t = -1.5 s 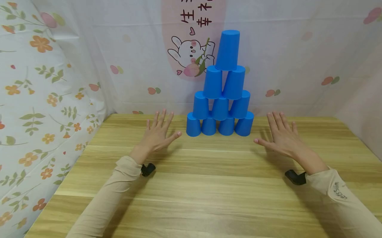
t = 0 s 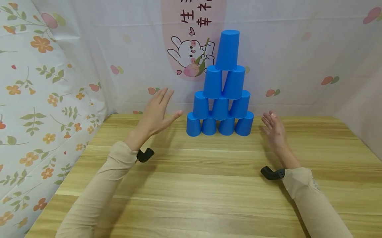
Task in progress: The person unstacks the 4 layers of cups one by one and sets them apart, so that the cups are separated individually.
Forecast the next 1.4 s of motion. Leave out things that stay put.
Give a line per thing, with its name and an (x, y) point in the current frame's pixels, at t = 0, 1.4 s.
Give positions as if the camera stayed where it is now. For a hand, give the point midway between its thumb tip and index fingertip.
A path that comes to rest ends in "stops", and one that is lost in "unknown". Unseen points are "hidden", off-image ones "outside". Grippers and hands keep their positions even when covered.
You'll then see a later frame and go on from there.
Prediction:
left hand: (179, 101) (222, 42)
right hand: (273, 112) (254, 121)

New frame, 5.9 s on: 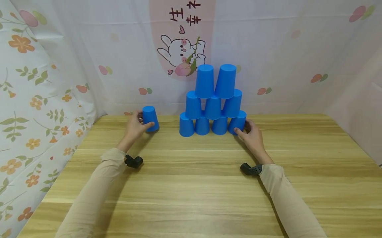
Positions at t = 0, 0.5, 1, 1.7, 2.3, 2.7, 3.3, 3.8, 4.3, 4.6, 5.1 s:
blue plastic cup: (205, 81) (205, 81) (205, 81) (205, 81) (205, 81) (201, 77) (147, 71) (122, 96) (129, 113) (134, 121) (135, 118)
left hand: (150, 117) (150, 120) (136, 99) (190, 73) (206, 70) (200, 69) (144, 63) (119, 90) (126, 108) (131, 115) (130, 112)

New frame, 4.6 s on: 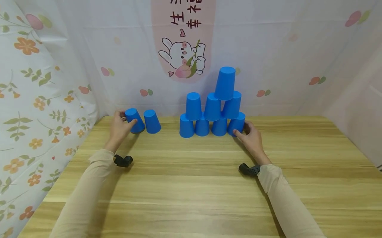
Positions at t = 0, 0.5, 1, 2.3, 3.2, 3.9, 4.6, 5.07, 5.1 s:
blue plastic cup: (225, 83) (225, 83) (225, 83) (207, 73) (114, 107) (121, 122) stops
left hand: (132, 116) (131, 113) (161, 82) (208, 63) (110, 99) (115, 115) (167, 97) (191, 102) (191, 102)

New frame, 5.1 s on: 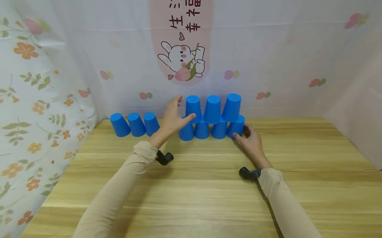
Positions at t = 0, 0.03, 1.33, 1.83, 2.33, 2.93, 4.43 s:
blue plastic cup: (193, 108) (193, 108) (162, 105) (121, 121) (98, 130) (98, 132) (109, 124)
left hand: (190, 104) (191, 104) (162, 101) (121, 115) (97, 125) (95, 127) (109, 121)

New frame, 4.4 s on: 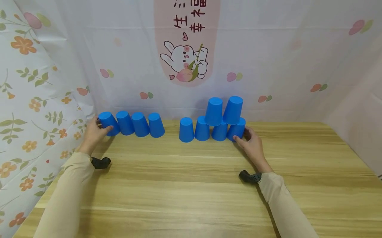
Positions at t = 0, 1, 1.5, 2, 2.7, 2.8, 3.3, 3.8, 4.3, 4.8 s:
blue plastic cup: (156, 125) (166, 126) stops
blue plastic cup: (140, 124) (150, 124) stops
blue plastic cup: (125, 123) (134, 121) stops
blue plastic cup: (109, 124) (121, 123) stops
blue plastic cup: (214, 111) (214, 111) (214, 111) (215, 111) (189, 104) (183, 104) (134, 118) (117, 130) (116, 135) (117, 135)
left hand: (107, 121) (119, 99) (198, 101) (218, 102) (192, 95) (185, 95) (133, 108) (112, 121) (110, 125) (106, 121)

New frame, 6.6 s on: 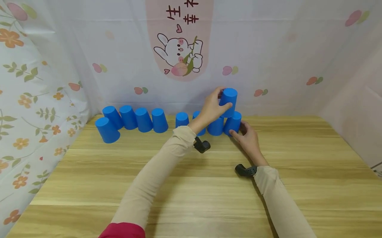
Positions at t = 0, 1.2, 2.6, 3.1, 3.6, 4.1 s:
blue plastic cup: (228, 102) (121, 125) hidden (124, 130) stops
blue plastic cup: (182, 120) (182, 120) (182, 120) (182, 120) (182, 125) (175, 123)
left hand: (232, 95) (120, 117) (145, 114) (186, 115) (185, 116) (179, 114)

